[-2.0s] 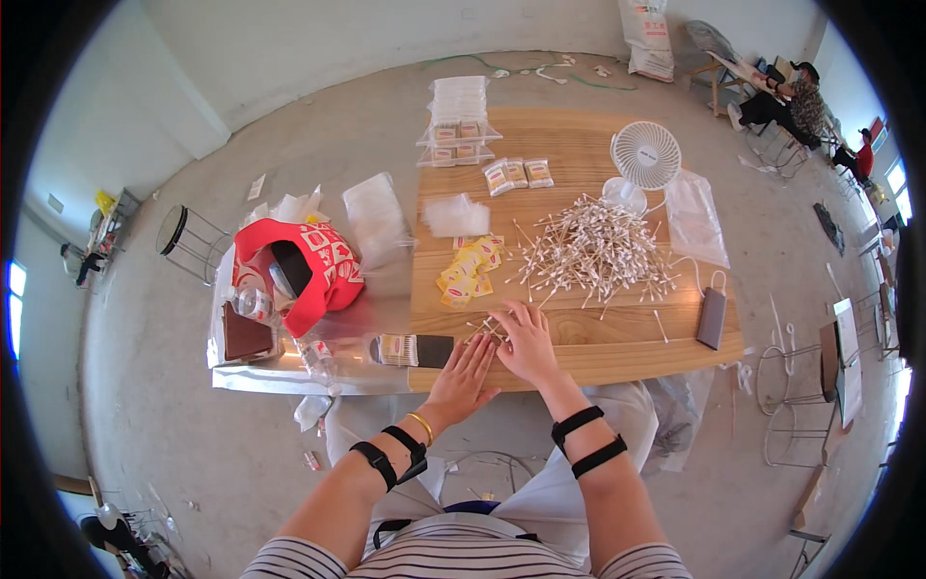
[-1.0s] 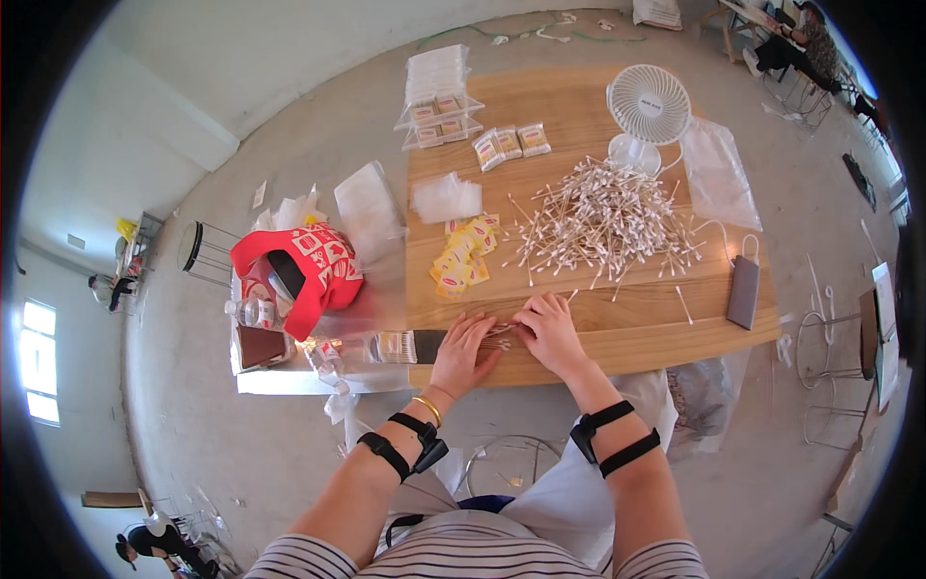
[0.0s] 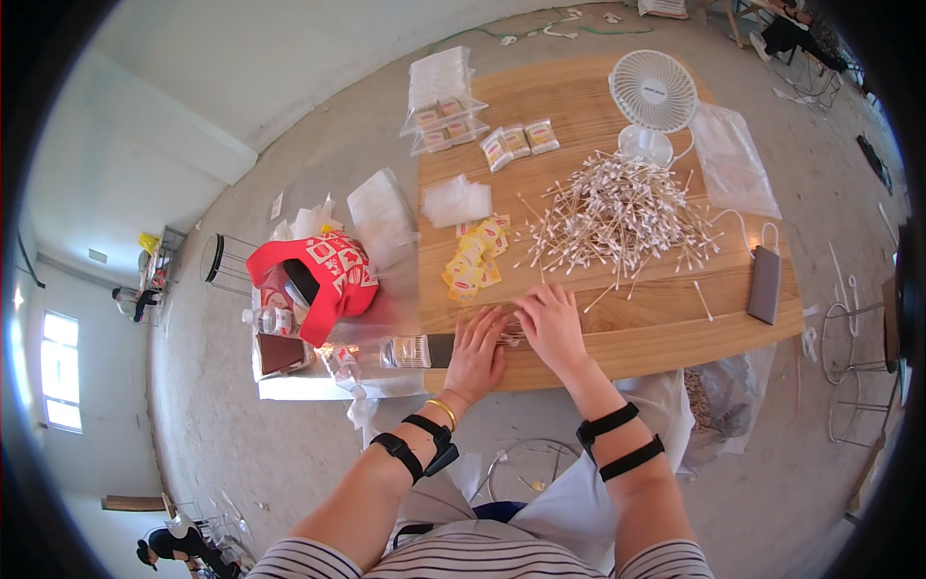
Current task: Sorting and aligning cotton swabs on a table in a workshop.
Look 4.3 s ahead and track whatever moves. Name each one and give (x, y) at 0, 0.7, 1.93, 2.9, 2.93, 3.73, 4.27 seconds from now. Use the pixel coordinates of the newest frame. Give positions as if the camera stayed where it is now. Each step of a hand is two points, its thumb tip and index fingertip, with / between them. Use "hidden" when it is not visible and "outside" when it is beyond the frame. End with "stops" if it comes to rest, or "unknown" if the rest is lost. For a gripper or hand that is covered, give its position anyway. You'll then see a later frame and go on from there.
right hand: (521, 313)/(520, 303) (527, 292)/(541, 271) (532, 299)/(532, 274) (580, 297)/(580, 294) (568, 298)/(569, 296) (509, 292)/(499, 291) (532, 281)/(520, 277)

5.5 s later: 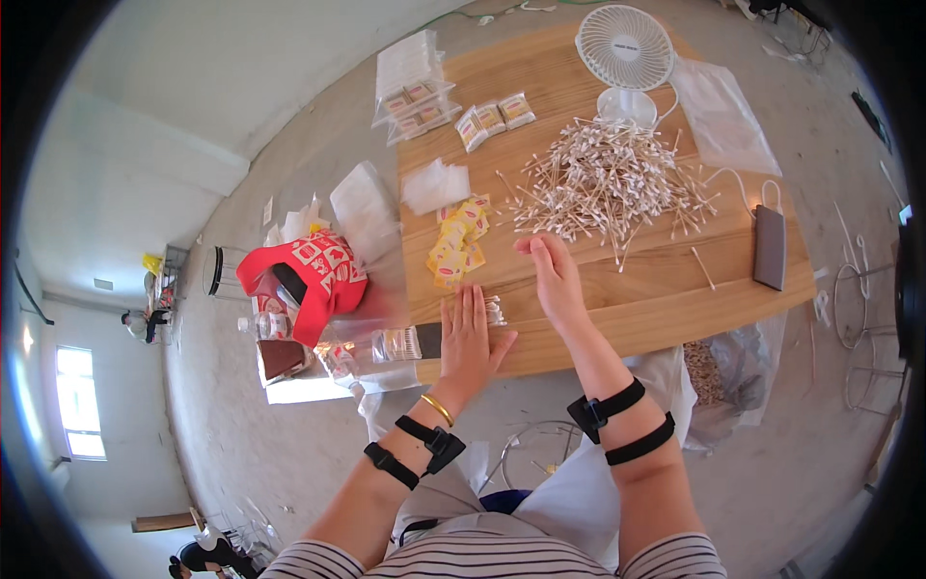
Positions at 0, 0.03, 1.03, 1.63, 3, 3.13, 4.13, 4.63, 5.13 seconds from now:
left hand: (512, 336)/(474, 289) (512, 336)/(474, 289) (513, 356)/(472, 309) (514, 333)/(467, 291) unknown
right hand: (533, 240)/(519, 247) (533, 240)/(519, 248) (526, 242)/(514, 252) (523, 245)/(514, 256) (489, 312)/(492, 308) (491, 310)/(493, 307) (504, 298)/(493, 290) (492, 300)/(481, 288) (514, 288)/(510, 279)

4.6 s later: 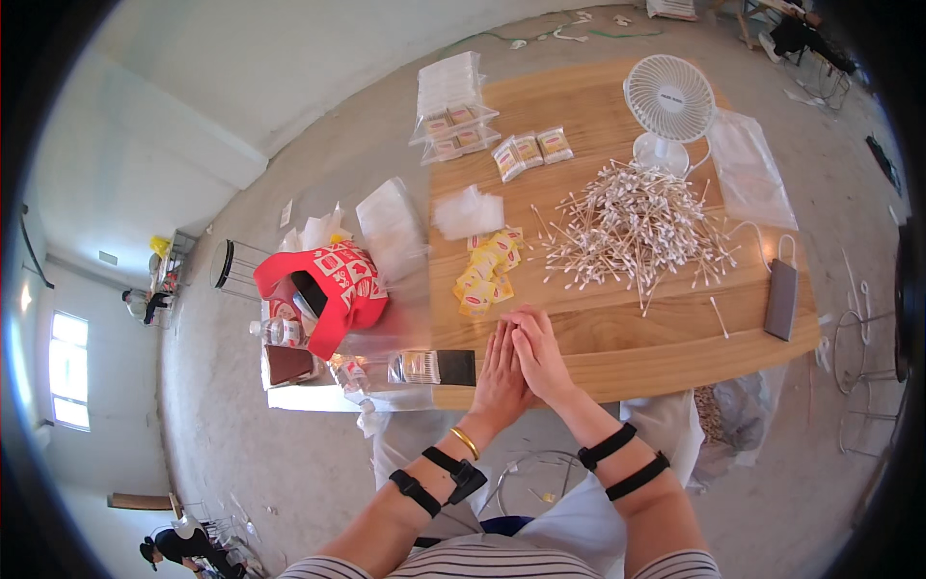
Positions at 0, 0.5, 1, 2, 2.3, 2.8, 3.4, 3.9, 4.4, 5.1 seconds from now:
bunch of wooden cotton swabs: (514, 359) (523, 352) (527, 357) (529, 360) (526, 360) (519, 361) (528, 360) stops
bunch of wooden cotton swabs: hidden hidden (532, 329) (572, 295) stops
left hand: (538, 379)/(520, 330) (535, 380)/(507, 332) (539, 385)/(512, 336) (542, 387)/(516, 338) (536, 388)/(512, 340) (533, 388)/(495, 341) unknown
right hand: (518, 332)/(508, 319) (539, 322)/(536, 313) (533, 331)/(535, 327) (559, 356)/(546, 333) (551, 374)/(545, 333) (524, 390)/(536, 333) (544, 352)/(542, 335) (573, 306)/(574, 308) (549, 337)/(550, 336) (554, 360)/(559, 326)

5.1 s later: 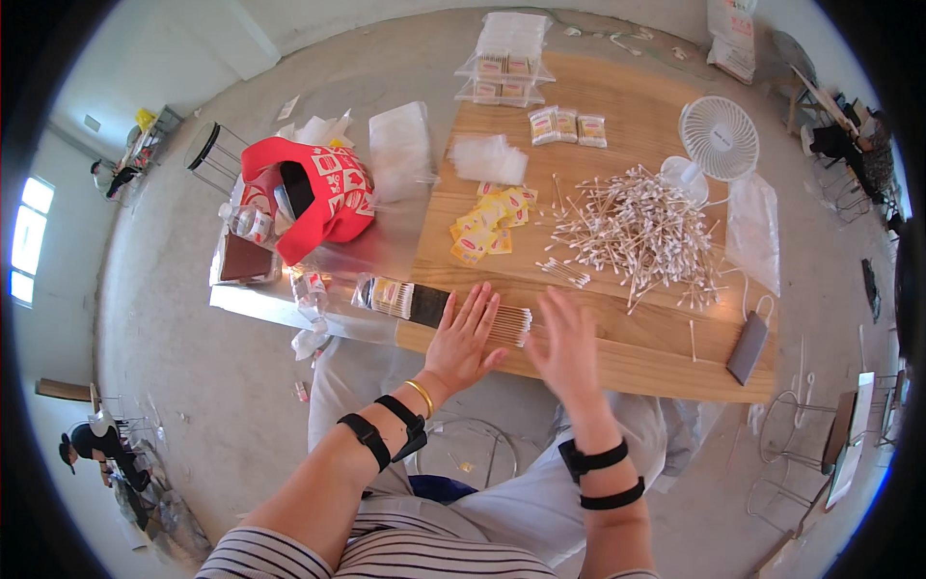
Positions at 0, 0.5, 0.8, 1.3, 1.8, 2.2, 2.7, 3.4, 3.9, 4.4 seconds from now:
bunch of wooden cotton swabs: (508, 326) hidden hidden hidden hidden hidden hidden (439, 306) (414, 300) (405, 299)
left hand: (506, 351)/(493, 294) (485, 328)/(487, 289) (498, 319)/(495, 280) (495, 322)/(492, 282) (495, 329)/(502, 291) unknown
right hand: (532, 329)/(547, 298) (482, 339)/(513, 297) (502, 331)/(530, 290) stops

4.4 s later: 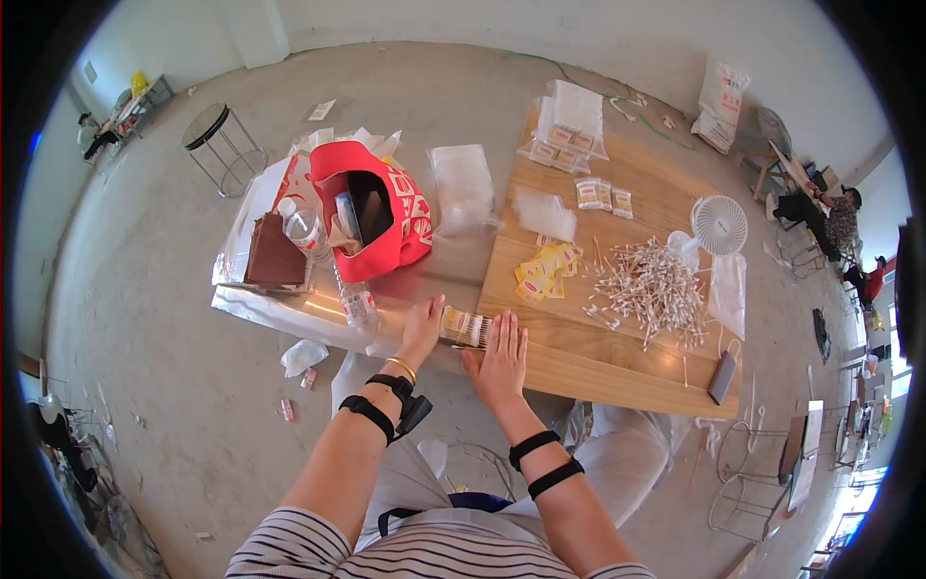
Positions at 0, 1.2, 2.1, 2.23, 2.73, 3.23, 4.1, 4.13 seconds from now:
bunch of wooden cotton swabs: (602, 316) (602, 316) (573, 323) (560, 341) stops
left hand: (442, 295)/(438, 308) (463, 356)/(464, 354) (555, 377)/(564, 337) (553, 372)/(560, 328) (551, 378)/(556, 333) (552, 373)/(553, 326) (553, 366)/(557, 318) (551, 364)/(557, 316)
right hand: (465, 352)/(501, 316) (485, 366)/(492, 350) (575, 329)/(577, 329) (565, 335)/(566, 332) (582, 306)/(582, 299) (573, 340)/(578, 324) (576, 321)/(574, 316) (576, 320)/(573, 315)

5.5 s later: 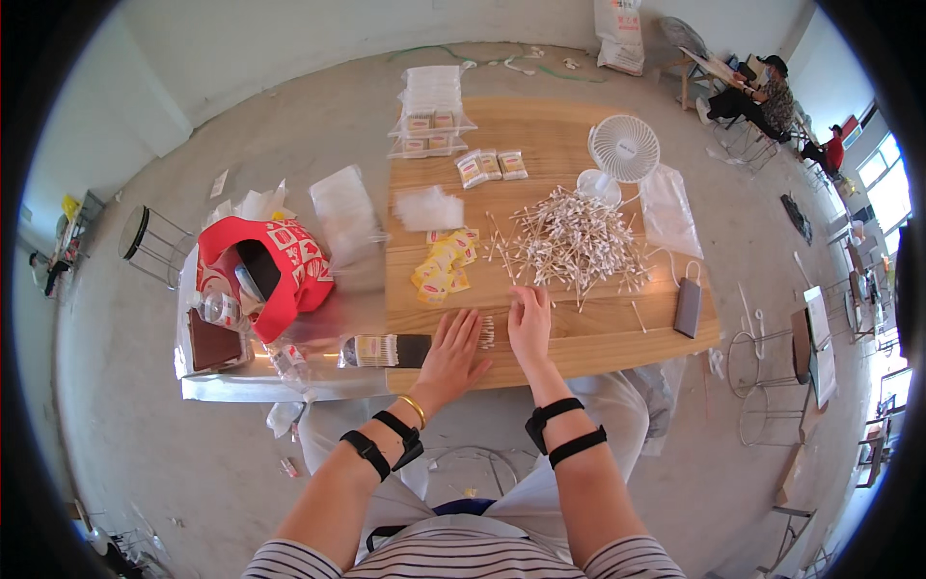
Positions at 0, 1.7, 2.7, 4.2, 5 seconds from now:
left hand: (488, 361)/(475, 315) (468, 358)/(458, 315) (472, 353)/(462, 312) (473, 362)/(470, 325) (472, 355)/(443, 313)
right hand: (515, 300)/(513, 289) (483, 336)/(485, 315) (458, 352)/(481, 319) (478, 351)/(485, 329) (474, 361)/(498, 318)

